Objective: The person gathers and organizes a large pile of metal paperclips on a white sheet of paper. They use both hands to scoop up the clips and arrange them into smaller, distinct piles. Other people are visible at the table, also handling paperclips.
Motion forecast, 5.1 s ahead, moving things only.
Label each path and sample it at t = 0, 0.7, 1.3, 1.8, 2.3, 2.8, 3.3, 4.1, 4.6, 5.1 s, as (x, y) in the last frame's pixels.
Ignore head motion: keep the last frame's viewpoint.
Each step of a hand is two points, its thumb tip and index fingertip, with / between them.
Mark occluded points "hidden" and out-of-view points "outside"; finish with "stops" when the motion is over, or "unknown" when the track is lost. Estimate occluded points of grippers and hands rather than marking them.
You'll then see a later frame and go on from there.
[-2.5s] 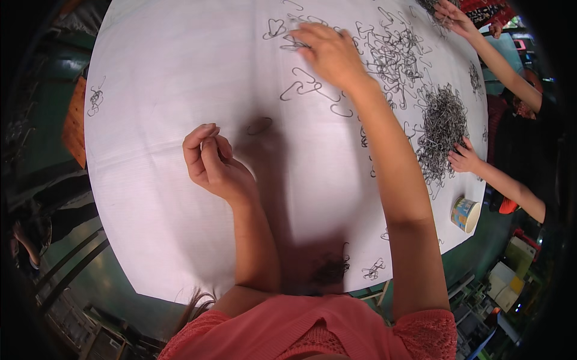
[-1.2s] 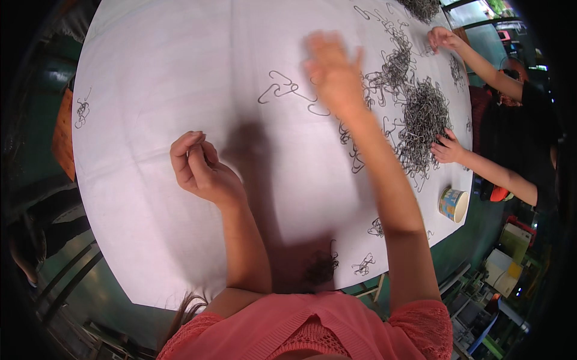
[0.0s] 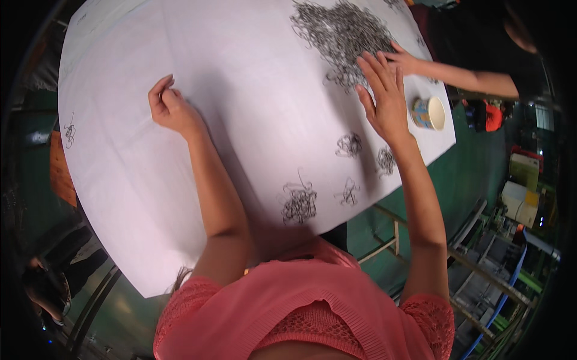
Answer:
tangled bunch of metal clips: (299, 203) (291, 196) (282, 187) (288, 184) (280, 180) (282, 172) (271, 167) (246, 165) (257, 168) (250, 167)
left hand: (168, 91)/(171, 78) (268, 154)/(288, 147) (259, 183)/(272, 173) (249, 173)/(254, 161) (262, 176)/(271, 166) (258, 168)/(262, 156) (253, 152)/(279, 147) (230, 154)/(251, 140) (245, 155)/(265, 141) (238, 152)/(253, 138)
right hand: (360, 87)/(360, 61) (298, 214)/(311, 172) (284, 196)/(288, 168) (295, 195)/(314, 167) (278, 190)/(294, 158) (290, 172)/(288, 163) (267, 177)/(262, 166) (292, 189)/(298, 185) (280, 183)/(288, 178) (391, 166)/(404, 162)

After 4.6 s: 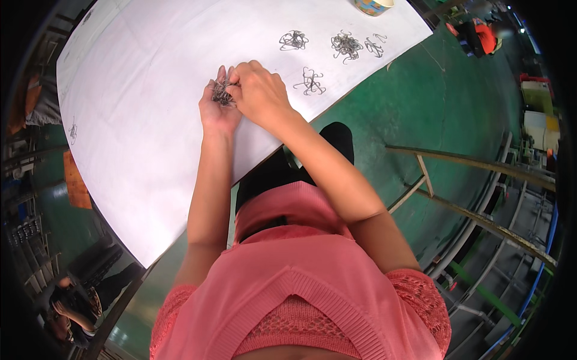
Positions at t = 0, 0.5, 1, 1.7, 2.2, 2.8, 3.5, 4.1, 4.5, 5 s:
tangled bunch of metal clips: (223, 92) (215, 91) (208, 90) (212, 91) stops
small tangled bunch of metal clips: (346, 44) (346, 44) (346, 44) (341, 46) (346, 50) (343, 50) (341, 48) (341, 44) (341, 41) (352, 34)
left hand: (209, 84)/(224, 68) (202, 82)/(212, 67) (196, 82)/(202, 67) stops
right hand: (236, 86)/(243, 79) (363, 61)/(375, 52) (372, 59)/(377, 54) (326, 59)/(348, 38) (344, 51)/(352, 41) (334, 51)/(357, 39) (330, 54)/(346, 39) (328, 44)/(338, 44) (332, 36)/(341, 41) (354, 20)/(351, 19)

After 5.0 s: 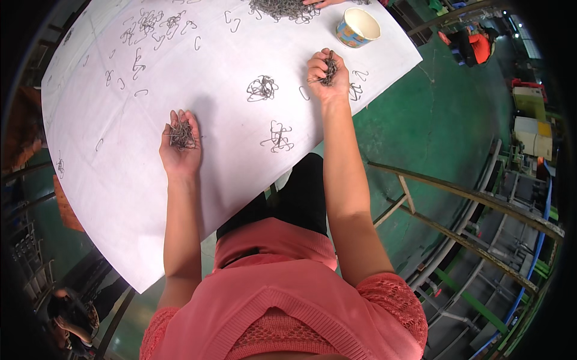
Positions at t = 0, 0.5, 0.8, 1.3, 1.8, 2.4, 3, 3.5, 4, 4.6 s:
small tangled bunch of metal clips: (329, 69) (338, 73) (333, 76) (325, 82) (313, 84) (326, 79) (314, 81) (316, 83) (317, 88) (319, 94)
right hand: (333, 52)/(329, 52) (321, 57)/(319, 62) (327, 94)/(331, 93) (317, 93)/(319, 92) (306, 94)/(309, 90) (317, 67)/(316, 70) (292, 66)/(297, 78) (306, 91)/(311, 90) (295, 93)/(302, 91) (297, 82)/(297, 86)

